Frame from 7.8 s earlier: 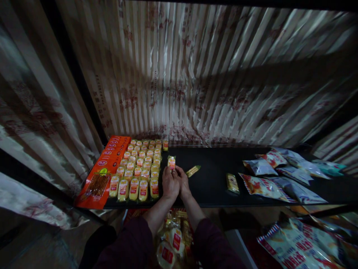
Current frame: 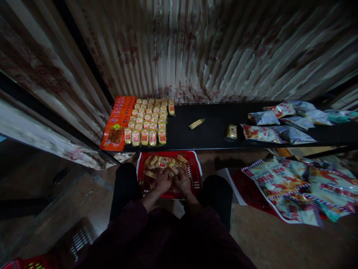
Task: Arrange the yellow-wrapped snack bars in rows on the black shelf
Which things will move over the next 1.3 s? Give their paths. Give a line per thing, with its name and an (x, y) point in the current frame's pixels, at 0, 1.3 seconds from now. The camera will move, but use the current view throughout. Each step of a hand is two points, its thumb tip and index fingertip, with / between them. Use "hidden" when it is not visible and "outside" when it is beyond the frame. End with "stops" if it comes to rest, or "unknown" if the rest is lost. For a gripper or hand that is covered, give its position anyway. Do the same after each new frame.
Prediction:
left hand: (170, 178)/(173, 174) (155, 165)/(158, 158)
right hand: (177, 176)/(177, 167) (162, 168)/(161, 161)

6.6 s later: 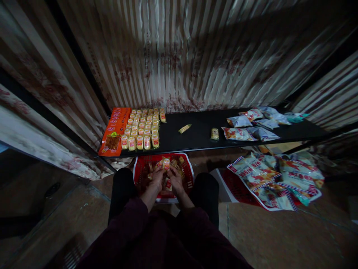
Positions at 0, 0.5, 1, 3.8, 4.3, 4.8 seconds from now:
yellow-wrapped snack bar with red label: (166, 164) (168, 161) (170, 161) (173, 162) (177, 160) (179, 161)
left hand: (167, 168)/(164, 166) (167, 166)/(165, 164) (168, 165)/(168, 165) (175, 166)/(173, 165) unknown
right hand: (168, 169)/(168, 166) (170, 166)/(170, 163) (170, 167)/(171, 163) (178, 168)/(177, 163) (181, 167)/(179, 163) (178, 165)/(179, 162)

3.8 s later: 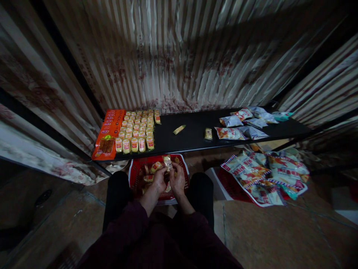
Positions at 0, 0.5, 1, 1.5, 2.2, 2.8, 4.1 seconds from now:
yellow-wrapped snack bar with red label: (168, 163) (171, 161) (173, 163) (174, 161) (168, 143) (165, 130) (160, 120)
right hand: (173, 169)/(172, 164) (176, 168)/(174, 164) (173, 167)/(174, 163) (176, 166)/(176, 163) (170, 149)/(170, 147) (167, 134)/(167, 134) (163, 126)/(162, 124)

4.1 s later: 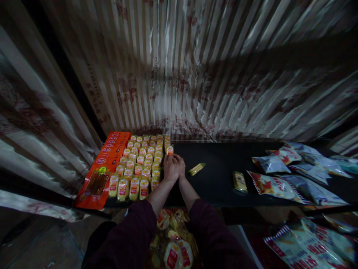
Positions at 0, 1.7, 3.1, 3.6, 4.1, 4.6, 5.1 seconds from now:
left hand: (184, 156)/(184, 150) (178, 155)/(177, 148) (182, 161)/(182, 152) (182, 174)/(183, 165) (173, 188)/(176, 179) (172, 205)/(174, 194) (170, 228)/(175, 214)
right hand: (172, 160)/(171, 156) (169, 154)/(167, 151) (172, 160)/(173, 155) (173, 170)/(171, 164) (174, 185)/(168, 178) (167, 191)/(169, 184) (174, 221)/(169, 202)

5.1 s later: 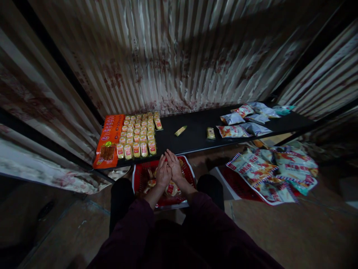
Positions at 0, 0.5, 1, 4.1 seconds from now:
yellow-wrapped snack bar with red label: hidden hidden (156, 185) (166, 182)
left hand: (167, 167)/(170, 160) (160, 186)/(159, 179) (155, 191)/(152, 182) (162, 177)/(159, 176)
right hand: (169, 164)/(165, 154) (165, 190)/(160, 185) (166, 192)/(162, 192) (169, 185)/(169, 181)

